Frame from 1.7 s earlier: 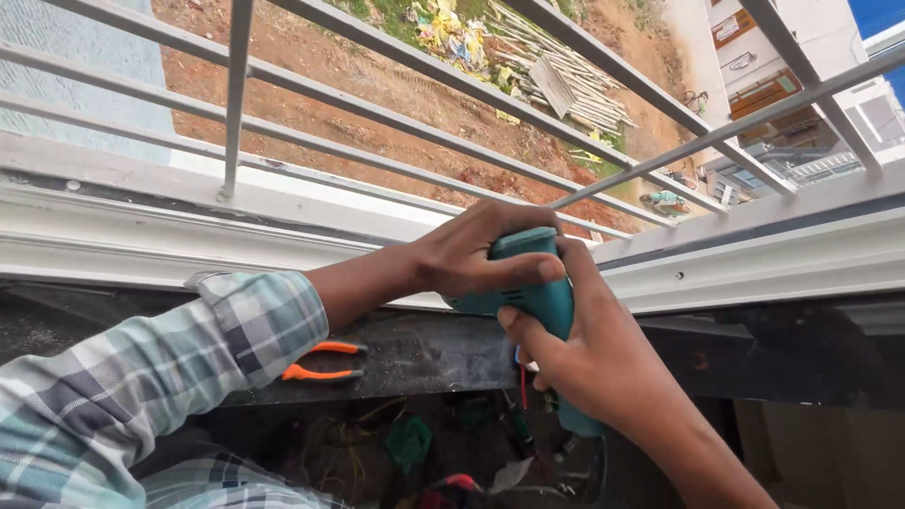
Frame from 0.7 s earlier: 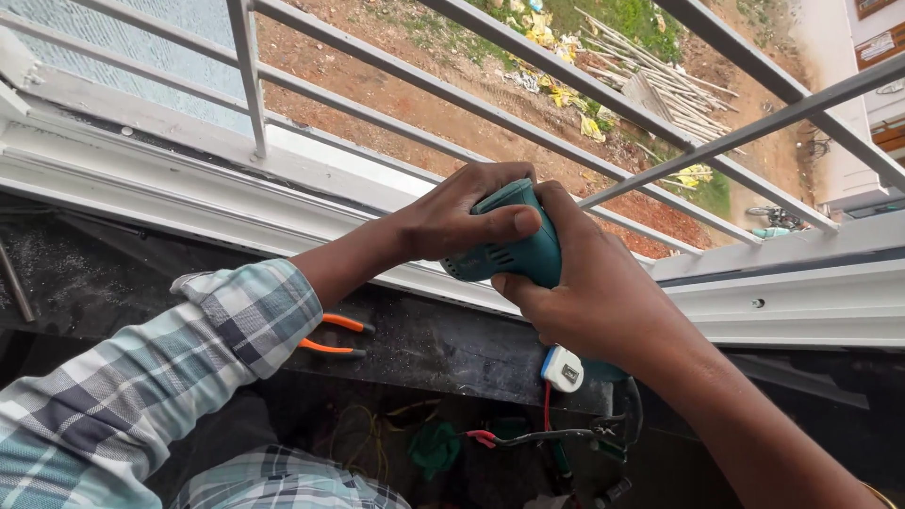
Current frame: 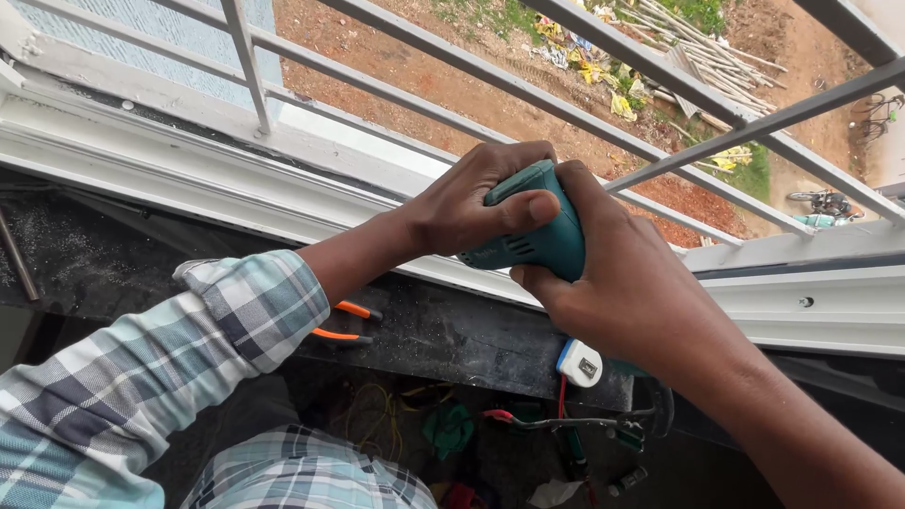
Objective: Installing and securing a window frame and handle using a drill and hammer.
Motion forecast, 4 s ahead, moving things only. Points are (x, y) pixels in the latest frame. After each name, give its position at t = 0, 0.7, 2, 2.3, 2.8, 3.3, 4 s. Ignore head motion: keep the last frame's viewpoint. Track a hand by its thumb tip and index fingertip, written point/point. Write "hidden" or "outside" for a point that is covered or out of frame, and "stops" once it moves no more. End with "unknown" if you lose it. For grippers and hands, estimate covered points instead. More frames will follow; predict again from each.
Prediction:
teal corded electric drill: (532, 232) (532, 230) (529, 226) (526, 223) (529, 227) (531, 223) (540, 207)
left hand: (544, 214)/(528, 207) (541, 214)/(526, 208) (533, 204)/(524, 200) (530, 207)/(529, 195) (529, 214)/(527, 195) (526, 226)/(529, 185) (427, 266)/(439, 184)
right hand: (518, 279)/(546, 194) (516, 279)/(545, 194) (511, 269)/(541, 183) (508, 271)/(540, 173) (513, 270)/(538, 178) (514, 279)/(522, 193) (529, 257)/(557, 163)

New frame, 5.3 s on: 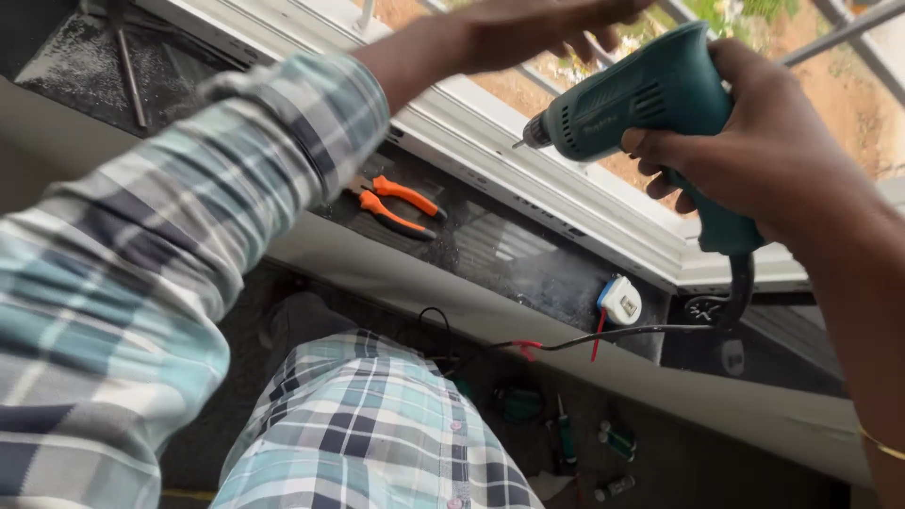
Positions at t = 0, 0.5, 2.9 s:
teal corded electric drill: (643, 107) (664, 133) (432, 74)
left hand: (625, 31)/(628, 18) (723, 83)/(678, 116) unknown
right hand: (638, 146)/(679, 73) (624, 165)/(668, 113) (431, 128)/(465, 84)

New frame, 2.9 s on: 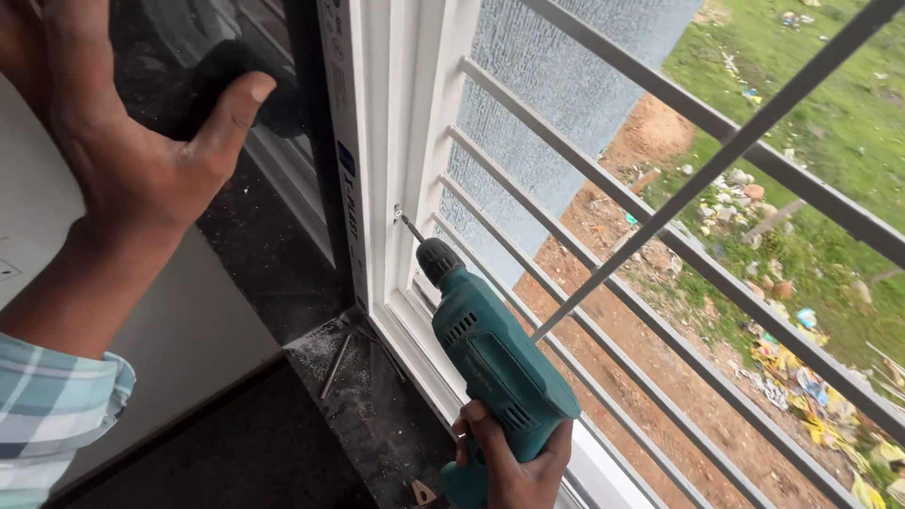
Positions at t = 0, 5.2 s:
left hand: (230, 113)/outside (436, 32)/outside

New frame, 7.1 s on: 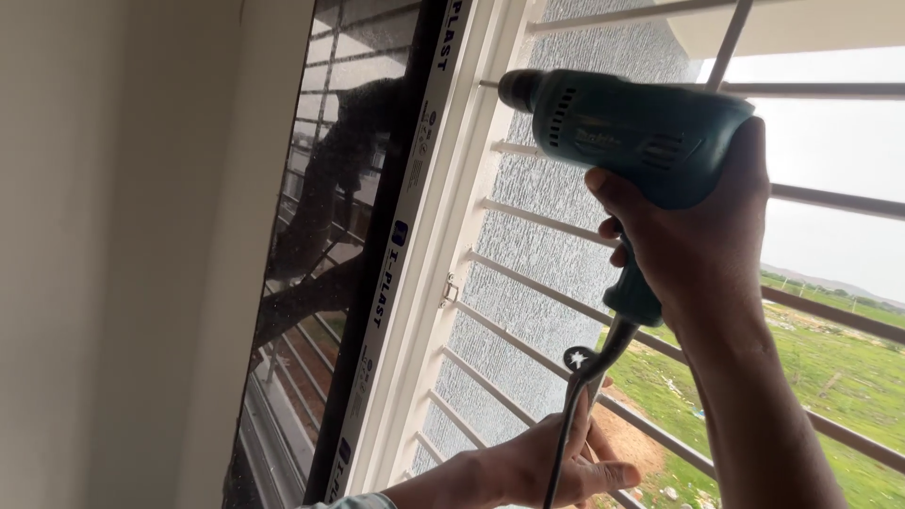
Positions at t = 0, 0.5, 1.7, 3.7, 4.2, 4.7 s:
teal corded electric drill: (633, 134) (616, 144) hidden (597, 117) (611, 109) (609, 120)
left hand: (637, 467)/(587, 369) (633, 499)/(588, 371) (559, 444)/(571, 458) unknown
right hand: (599, 172)/(682, 127) (584, 180)/(657, 135) unknown

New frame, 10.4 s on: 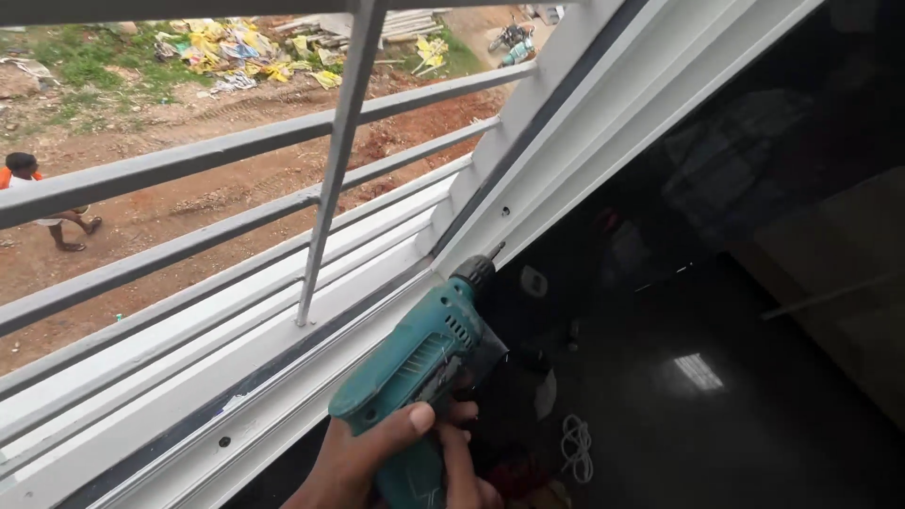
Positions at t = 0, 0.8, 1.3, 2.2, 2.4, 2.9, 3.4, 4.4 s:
teal corded electric drill: (414, 361) (412, 316) (420, 311) (429, 301) (430, 304) (433, 303) (439, 300) (704, 358)
left hand: (423, 411)/(428, 370) (428, 340)/(426, 329) (432, 328)/(428, 302) (437, 320)/(433, 295) (438, 321)/(433, 292) (441, 323)/(440, 294) (444, 321)/(440, 293) (647, 486)/(630, 304)

